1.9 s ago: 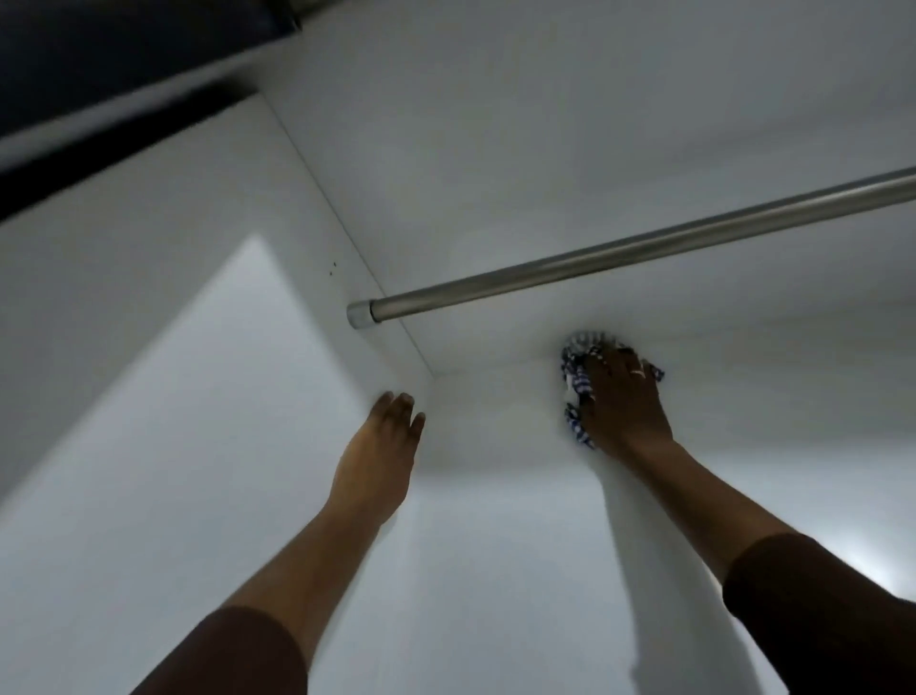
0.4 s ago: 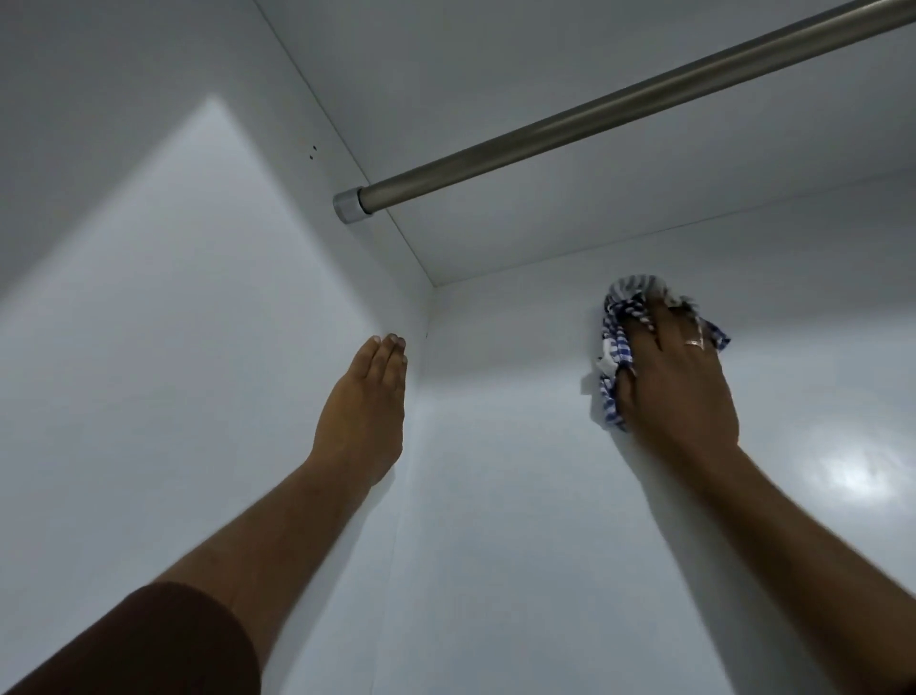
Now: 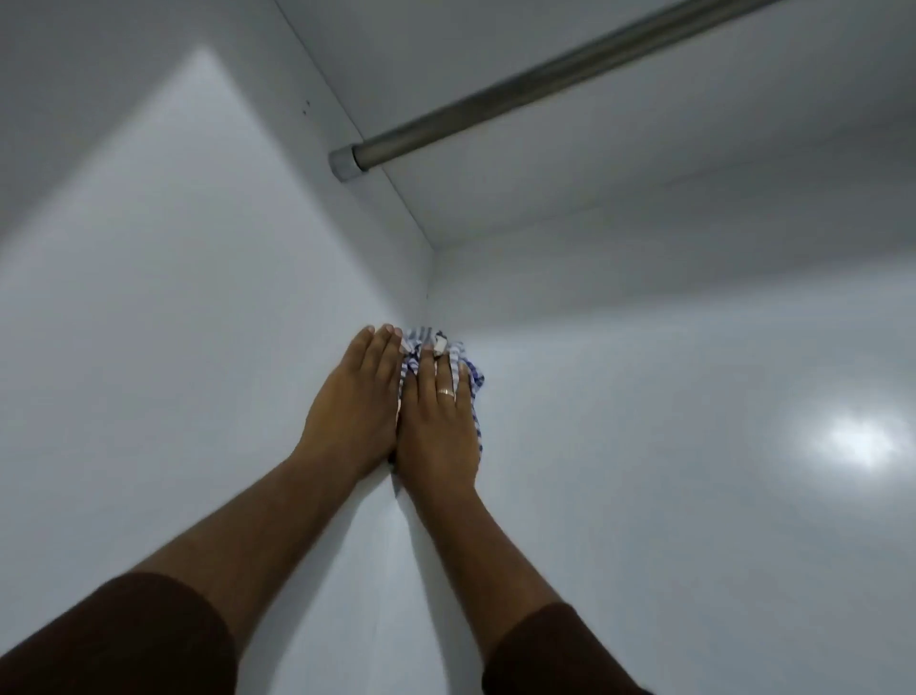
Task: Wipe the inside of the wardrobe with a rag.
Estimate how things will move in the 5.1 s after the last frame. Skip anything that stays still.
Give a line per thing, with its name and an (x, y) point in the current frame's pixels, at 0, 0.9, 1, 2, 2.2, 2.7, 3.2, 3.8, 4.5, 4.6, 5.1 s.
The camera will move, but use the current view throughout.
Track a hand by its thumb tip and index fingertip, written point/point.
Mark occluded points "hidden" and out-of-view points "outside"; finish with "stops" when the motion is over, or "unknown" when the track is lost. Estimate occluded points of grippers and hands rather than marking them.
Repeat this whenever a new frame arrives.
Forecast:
blue and white striped rag: (437, 373) (435, 394) (438, 399) (527, 470) (645, 505) (461, 541) (487, 579) outside outside outside outside
left hand: (408, 391)/(413, 329) (404, 396)/(405, 336) (402, 396)/(404, 336) (375, 488)/(384, 417) (374, 491)/(384, 421) (372, 580)/(386, 497) (372, 637)/(381, 545) (364, 678)/(370, 576) (355, 692)/(362, 594) (352, 690)/(359, 592) outside
right hand: (410, 402)/(420, 349) (414, 420)/(424, 361) (411, 439)/(423, 367) (509, 517)/(522, 443) (628, 558)/(638, 466) (467, 595)/(470, 507) (465, 636)/(478, 546) outside/(616, 682) outside outside outside

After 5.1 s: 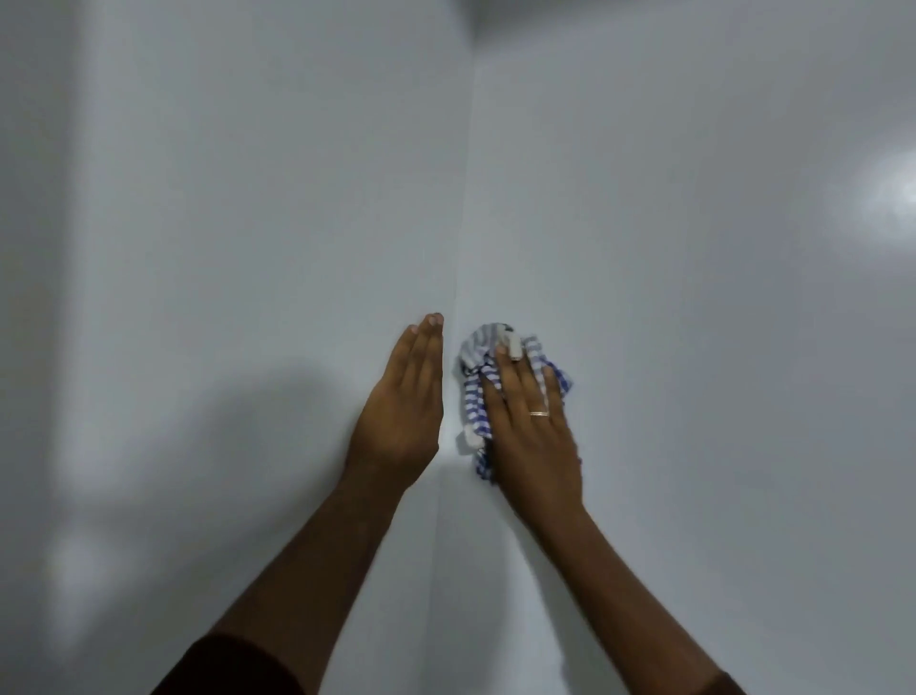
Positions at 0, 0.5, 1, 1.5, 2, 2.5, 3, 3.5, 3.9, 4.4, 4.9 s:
blue and white striped rag: (504, 381) (558, 401) (677, 444) (471, 459) (671, 572) (470, 523) (647, 644) (501, 617) (552, 686) (468, 684) (533, 688)
left hand: (430, 380)/(437, 325) (425, 384)/(429, 329) (434, 388)/(435, 328) (408, 451)/(424, 386) (408, 465)/(421, 393) (416, 527)/(428, 458) (427, 555)/(433, 481) (428, 571)/(434, 504) (430, 581)/(436, 505) stops
right hand: (512, 419)/(515, 361) (546, 442)/(550, 380) (668, 504)/(672, 428) (469, 500)/(462, 437) (655, 618)/(654, 556) (462, 561)/(452, 494) (626, 684)/(615, 615) (503, 664)/(492, 591) outside/(537, 664) outside/(451, 684) (552, 694)/(516, 652)

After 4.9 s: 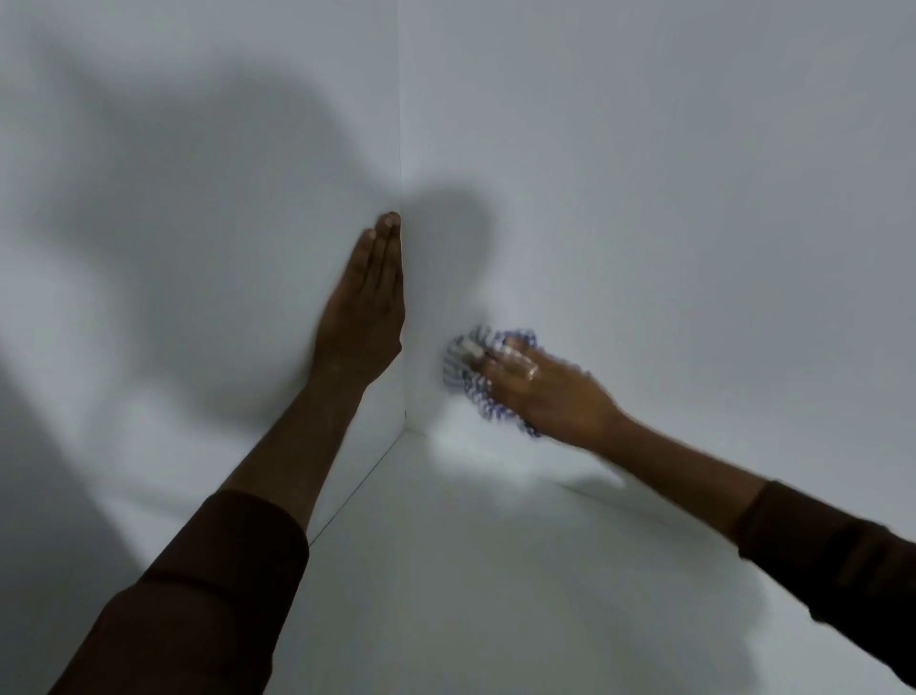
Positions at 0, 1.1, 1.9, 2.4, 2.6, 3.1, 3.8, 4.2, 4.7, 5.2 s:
blue and white striped rag: (494, 375) outside hidden hidden hidden outside outside hidden hidden outside
left hand: (396, 298)/(397, 230) outside unknown
right hand: (509, 379)/(480, 352) outside unknown

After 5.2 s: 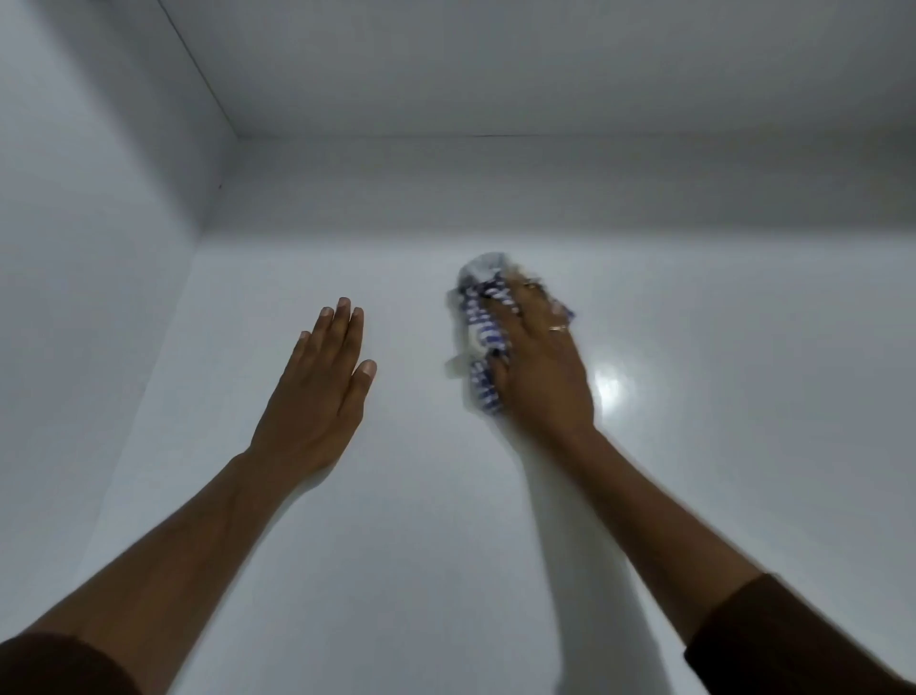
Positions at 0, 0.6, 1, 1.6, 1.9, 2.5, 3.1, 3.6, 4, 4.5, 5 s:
blue and white striped rag: (501, 315) (465, 382) (474, 405) (559, 475) (416, 587) (389, 683) outside outside outside outside outside
left hand: (363, 364)/(354, 310) (364, 367)/(354, 312) (366, 371)/(353, 318) (322, 573)/(303, 498) (322, 579)/(306, 500) (327, 592)/(304, 512) outside outside outside outside outside
right hand: (483, 338)/(480, 283) (466, 417)/(459, 358) (456, 452)/(462, 383) (541, 508)/(553, 442) (440, 614)/(440, 543) outside/(407, 647) outside outside outside outside outside

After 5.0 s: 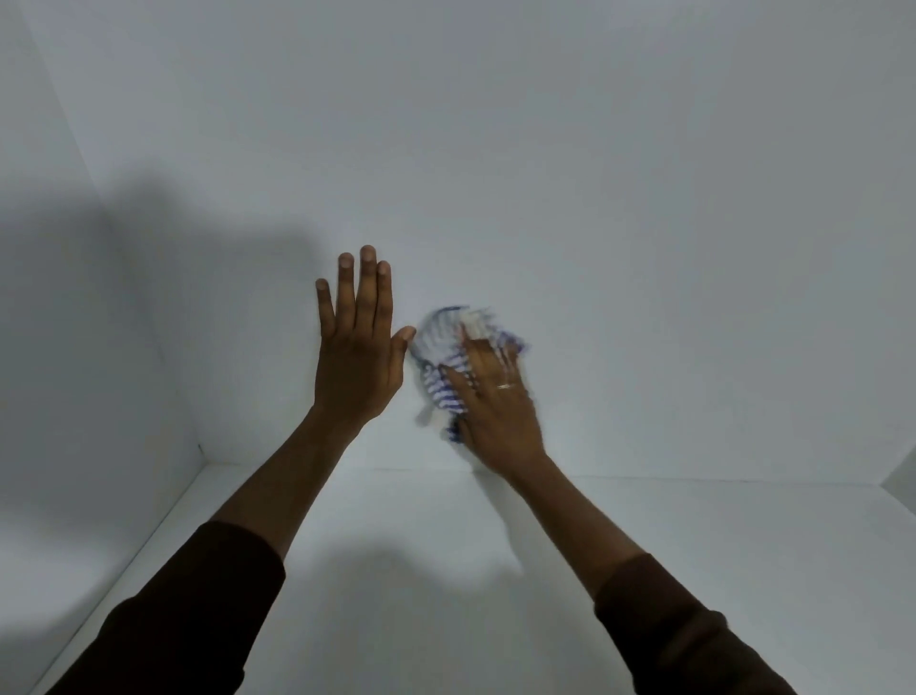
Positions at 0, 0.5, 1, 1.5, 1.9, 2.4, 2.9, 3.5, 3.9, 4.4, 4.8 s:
blue and white striped rag: (464, 361) (504, 313) (513, 342) (571, 303) outside hidden hidden outside outside outside outside
left hand: (400, 327)/(377, 264) (397, 325)/(373, 266) (395, 323)/(370, 265) (458, 233)/(438, 150) outside outside outside outside outside outside outside
right hand: (450, 393)/(449, 343) (501, 363)/(484, 326) (521, 374)/(500, 337) (584, 315)/(550, 289) outside unknown

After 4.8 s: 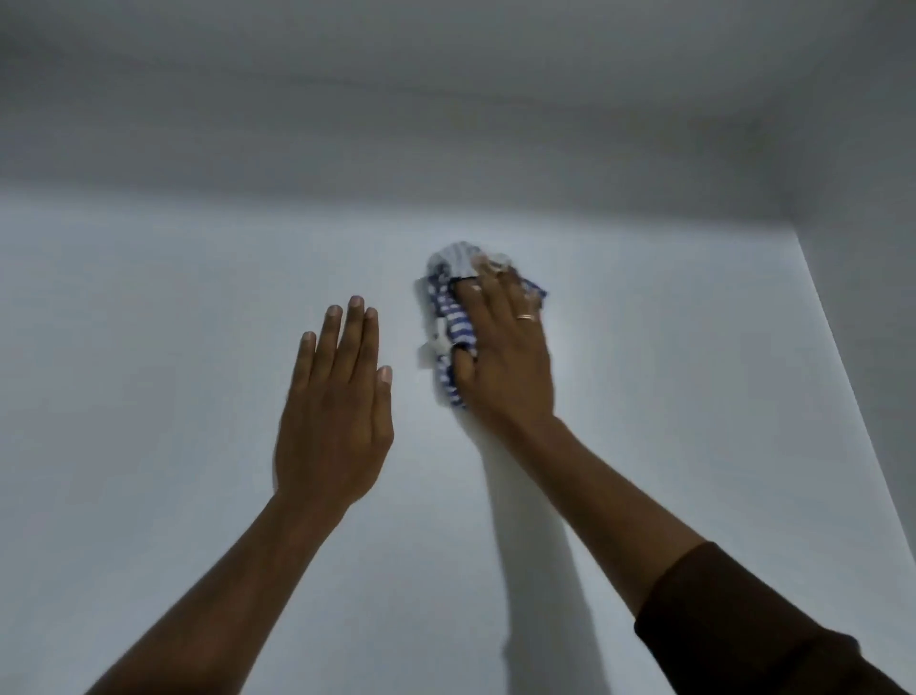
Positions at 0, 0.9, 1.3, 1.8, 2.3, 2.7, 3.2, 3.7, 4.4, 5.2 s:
blue and white striped rag: (474, 307) (431, 378) (473, 373) (647, 415) (607, 472) (442, 550) (489, 607) (689, 686) outside outside
left hand: (379, 373)/(366, 314) (375, 375)/(361, 316) (381, 380)/(361, 317) (378, 388)/(366, 330) (396, 526)/(388, 458) (413, 534)/(390, 463) (396, 523)/(388, 457) outside/(352, 631) outside/(348, 631) outside
right hand: (452, 326)/(461, 270) (457, 402)/(457, 339) (446, 422)/(452, 353) (630, 435)/(673, 388) (604, 512)/(620, 449) (427, 597)/(443, 523) (469, 660)/(481, 573) outside/(650, 642) outside outside

